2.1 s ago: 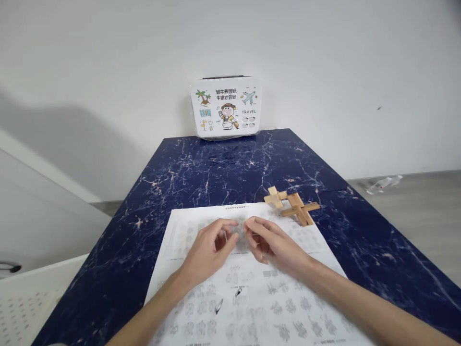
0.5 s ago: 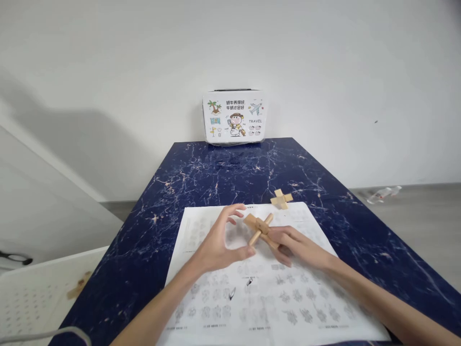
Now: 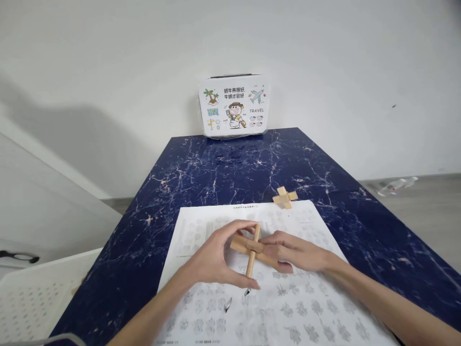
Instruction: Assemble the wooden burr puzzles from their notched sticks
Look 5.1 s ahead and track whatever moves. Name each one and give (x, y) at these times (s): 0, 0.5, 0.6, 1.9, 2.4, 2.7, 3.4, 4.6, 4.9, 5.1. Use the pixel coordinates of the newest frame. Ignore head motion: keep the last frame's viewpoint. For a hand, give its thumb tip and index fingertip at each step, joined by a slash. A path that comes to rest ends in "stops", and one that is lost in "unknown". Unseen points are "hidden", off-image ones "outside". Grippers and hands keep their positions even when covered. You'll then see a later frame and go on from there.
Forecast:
flat wooden stick with oval slot: (253, 251) (248, 239) (247, 239) (246, 234) (249, 239) (250, 239) (245, 241) (245, 239) (244, 244) (244, 247)
flat wooden stick with side notch: (256, 250) (246, 237) (245, 237) (240, 238) (246, 242) (247, 243) (246, 247) stops
flat wooden stick with cross notch: (254, 247) (249, 235) (248, 235) (237, 236) (242, 239) (243, 239) (245, 237) (242, 238) (241, 240) (242, 242)
left hand: (262, 294)/(260, 226) (259, 274)/(252, 218) (258, 274)/(251, 217) (255, 261)/(244, 216) (257, 268)/(250, 219) (259, 272)/(252, 221) (255, 273)/(250, 222) (253, 269)/(250, 222) stops
right hand: (260, 250)/(268, 269) (258, 234)/(270, 251) (257, 234)/(269, 251) (258, 233)/(251, 227) (259, 243)/(252, 246) (260, 242)/(254, 244) (258, 243)/(254, 244) (260, 241)/(255, 240) (259, 247)/(255, 249) (260, 253)/(255, 254)

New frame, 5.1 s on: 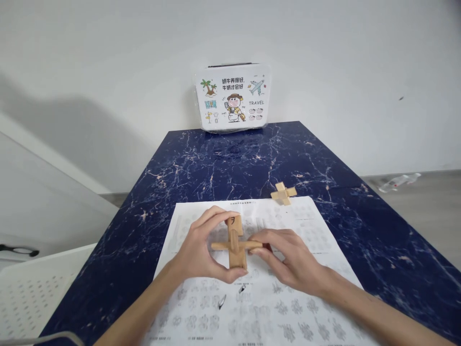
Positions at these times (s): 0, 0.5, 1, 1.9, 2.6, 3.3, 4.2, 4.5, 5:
flat wooden stick with oval slot: (237, 246) (244, 250) (223, 227) (234, 247) (235, 244) (239, 251) (240, 258) (243, 293) (271, 231)
flat wooden stick with side notch: (237, 244) (240, 237) (224, 225) (231, 233) (231, 229) (232, 236) (231, 243) (229, 231) (228, 227)
flat wooden stick with cross notch: (235, 240) (245, 251) (253, 231) stops
left hand: (244, 271)/(242, 217) (250, 262)/(249, 220) (235, 240)/(222, 200) (238, 255)/(235, 212) (242, 249)/(244, 222) (228, 230)/(239, 225) (229, 234)/(239, 230) (223, 226)/(233, 222) (228, 226)/(224, 235)
right hand: (254, 252)/(249, 252) (245, 270)/(235, 230) (250, 243)/(252, 210) (252, 249)/(245, 251) (252, 243)/(249, 248) (256, 249)/(254, 254) (258, 256)/(254, 262) (260, 281)/(257, 288) (272, 208)/(282, 228)

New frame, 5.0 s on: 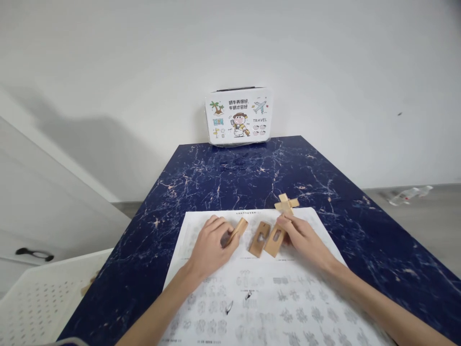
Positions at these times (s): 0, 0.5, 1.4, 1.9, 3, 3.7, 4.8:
flat wooden stick with oval slot: (276, 237) (272, 241) (244, 238) (219, 221) hidden (200, 229) (200, 229)
flat wooden stick with side notch: (236, 233) (234, 231) (236, 241) (186, 220) (183, 213) stops
flat wooden stick with cross notch: (259, 238) (259, 238) (242, 240) hidden (191, 218) stops
chunky notched wooden block: (286, 204) (286, 204) (286, 204) (286, 204) (287, 204) (272, 213) (250, 246)
chunky notched wooden block: (286, 204) (286, 204) (286, 204) (286, 204) (287, 204) (272, 213) (250, 246)
pale notched wooden block with mark: (286, 204) (286, 204) (286, 204) (286, 204) (287, 204) (272, 213) (250, 245)
left hand: (236, 232)/(232, 241) (234, 233)/(232, 239) (250, 253)/(251, 224) (216, 230)/(227, 212) (221, 221)/(222, 212) (238, 235)/(242, 228) (249, 258)/(255, 231)
right hand: (276, 216)/(286, 236) (271, 226)/(273, 231) (263, 242)/(252, 235) (263, 245)/(255, 240) (286, 211)/(288, 196) (281, 215)/(276, 210) (261, 244)/(259, 243)

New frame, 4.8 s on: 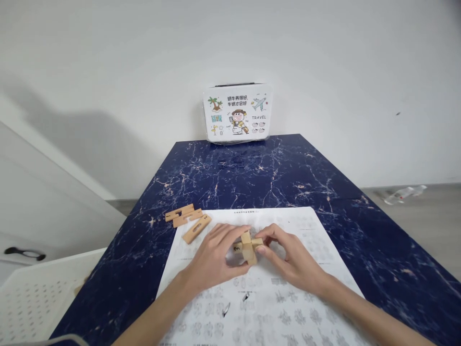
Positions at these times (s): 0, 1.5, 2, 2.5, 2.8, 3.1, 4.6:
chunky notched wooden block: (248, 247) (249, 238) (245, 239) (243, 239) (241, 238) (241, 244) (243, 237)
pale notched wooden block with mark: (248, 246) (248, 240) (247, 244) (246, 247) (246, 249) (248, 257) (256, 240)
left hand: (246, 259)/(253, 231) (256, 252)/(257, 231) (248, 241)/(257, 232) (247, 246)/(253, 227) (254, 255)/(254, 229) (246, 234)/(257, 237) (251, 247)/(258, 241)
right hand: (259, 245)/(257, 244) (261, 246)/(261, 246) (262, 254)/(249, 249) (261, 253)/(253, 250) (256, 258)/(249, 243) (251, 267)/(253, 253) (260, 241)/(259, 246)

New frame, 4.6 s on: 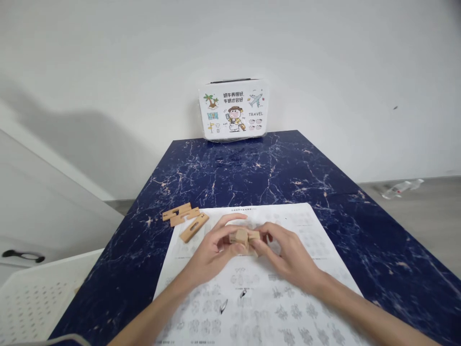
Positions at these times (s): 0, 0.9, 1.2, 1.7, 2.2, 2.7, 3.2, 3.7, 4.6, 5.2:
chunky notched wooden block: (239, 235) (238, 235) (234, 242) (228, 253) (220, 265) (159, 245) (144, 253) stops
chunky notched wooden block: (245, 240) (249, 246) (246, 252) (241, 249) (226, 262) (168, 245) (159, 250) stops
pale notched wooden block with mark: (253, 238) (261, 249) (256, 251) (256, 254) (240, 273) (183, 242) (176, 249) stops
left hand: (247, 246)/(255, 239) (237, 234)/(236, 227) (261, 276)/(254, 229) (246, 256)/(247, 249) (230, 272)/(231, 265) (175, 244)/(174, 241) (245, 255)/(245, 256) (246, 250)/(245, 256) stops
right hand: (257, 239)/(256, 244) (260, 227)/(256, 233) (256, 240)/(246, 236) (258, 237)/(252, 236) (259, 240)/(253, 241) (258, 240)/(253, 242) (258, 240)/(254, 243) (258, 238)/(253, 243) (256, 238)/(252, 244) (257, 236)/(252, 240)

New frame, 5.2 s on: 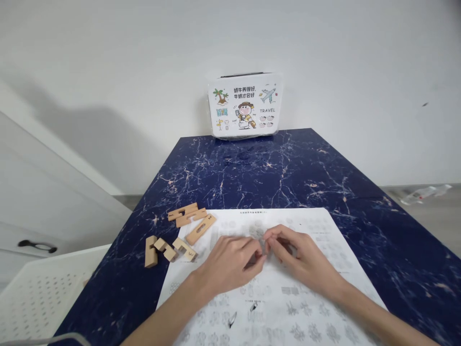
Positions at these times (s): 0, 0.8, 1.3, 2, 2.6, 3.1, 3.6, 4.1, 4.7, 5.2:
flat wooden stick with oval slot: (200, 229) (200, 229) (200, 229) (199, 223) (261, 234) (276, 249) (269, 252) (273, 249) (275, 205) (269, 211)
flat wooden stick with side notch: (182, 211) (182, 211) (182, 211) (185, 210) (241, 215) (250, 227) (250, 219) (247, 213) (255, 215) (256, 223)
flat wooden stick with cross notch: (191, 218) (191, 218) (191, 218) (191, 217) (247, 225) (258, 241) stops
left hand: (260, 255)/(257, 260) (259, 256)/(257, 260) (255, 248)/(251, 256) (195, 233)/(189, 200) (256, 247)/(248, 215) (249, 228)/(243, 235) (243, 220)/(245, 236) (238, 216)/(243, 229) (247, 222)/(254, 227) (251, 225)/(257, 234)
right hand: (269, 241)/(264, 245) (269, 238)/(266, 244) (274, 227)/(270, 233) (276, 229)/(272, 235) (283, 220)/(277, 225) (283, 218)/(279, 225) (271, 235)/(266, 226) (273, 260)/(275, 242) (285, 212)/(274, 222) (280, 224)/(263, 202)

